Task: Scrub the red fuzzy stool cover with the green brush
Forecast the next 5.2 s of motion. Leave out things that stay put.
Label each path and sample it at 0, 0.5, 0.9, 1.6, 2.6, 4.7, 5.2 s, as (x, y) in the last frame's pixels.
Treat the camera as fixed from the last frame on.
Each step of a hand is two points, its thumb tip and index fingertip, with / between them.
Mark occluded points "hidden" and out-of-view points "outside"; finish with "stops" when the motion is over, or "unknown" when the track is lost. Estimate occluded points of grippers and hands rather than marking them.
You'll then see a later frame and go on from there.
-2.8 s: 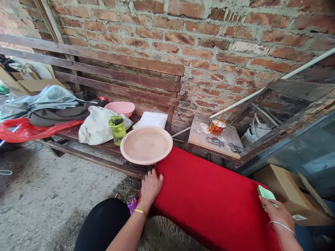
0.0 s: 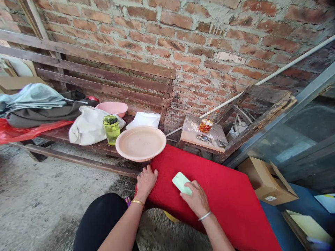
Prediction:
light green scrub brush: (183, 184) (202, 199) (219, 213) (220, 209) (219, 221) (207, 238) (206, 224)
left hand: (155, 170)/(149, 168) (156, 170)/(150, 168) (156, 170)/(150, 169) (156, 170)/(150, 169) (156, 170)/(150, 168) (206, 250)/(210, 215) (202, 237)/(202, 209)

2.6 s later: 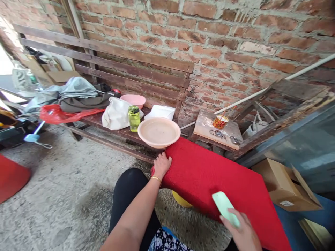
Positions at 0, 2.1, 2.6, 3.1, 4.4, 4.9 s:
light green scrub brush: (226, 208) (214, 216) (213, 207) (164, 159) (181, 150) (190, 154)
left hand: (169, 157)/(164, 155) (213, 225)/(218, 200) (209, 216)/(211, 195) (166, 165)/(163, 155) (185, 156)/(181, 149) (194, 159)/(189, 152)

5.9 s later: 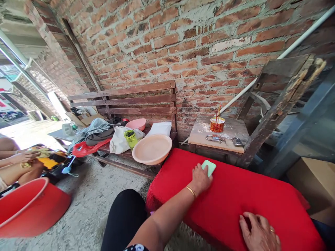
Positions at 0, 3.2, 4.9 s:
light green scrub brush: (208, 169) (185, 179) (181, 205)
left hand: (210, 176)/(205, 166) (189, 190)/(184, 178) (186, 221)/(180, 202)

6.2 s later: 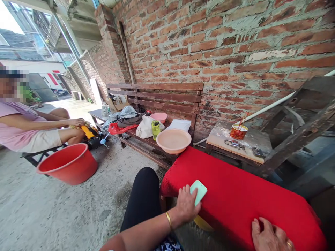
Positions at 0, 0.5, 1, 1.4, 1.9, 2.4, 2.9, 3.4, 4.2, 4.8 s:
light green scrub brush: (197, 192) (181, 178) (187, 180) (217, 216) (197, 188) (180, 176) (198, 186) (226, 218) (201, 178) (216, 189)
left hand: (200, 205)/(196, 189) (184, 184)/(180, 175) (189, 188)/(186, 178) (218, 235)/(215, 210) (200, 199)/(196, 186) (182, 181)/(179, 172) (201, 196)/(197, 184) (227, 234)/(224, 211) (204, 187)/(200, 177) (219, 201)/(214, 187)

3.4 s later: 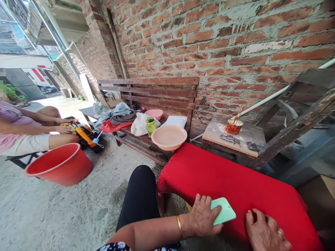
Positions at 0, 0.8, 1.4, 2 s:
light green scrub brush: (221, 211) (198, 173) (212, 183) (223, 192)
left hand: (222, 226)/(220, 204) (200, 182)/(196, 172) (214, 195)/(210, 181) (225, 204)/(221, 188)

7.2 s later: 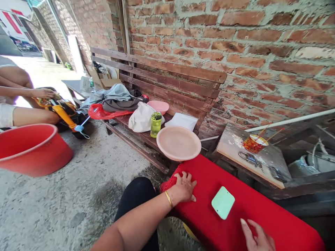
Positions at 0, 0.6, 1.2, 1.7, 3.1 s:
light green scrub brush: (223, 202) (216, 195) (230, 215) outside (241, 245)
right hand: (244, 221)/(247, 219) (208, 195)/(213, 189) (224, 221)/(227, 210) outside/(263, 250) (237, 250)/(239, 241)

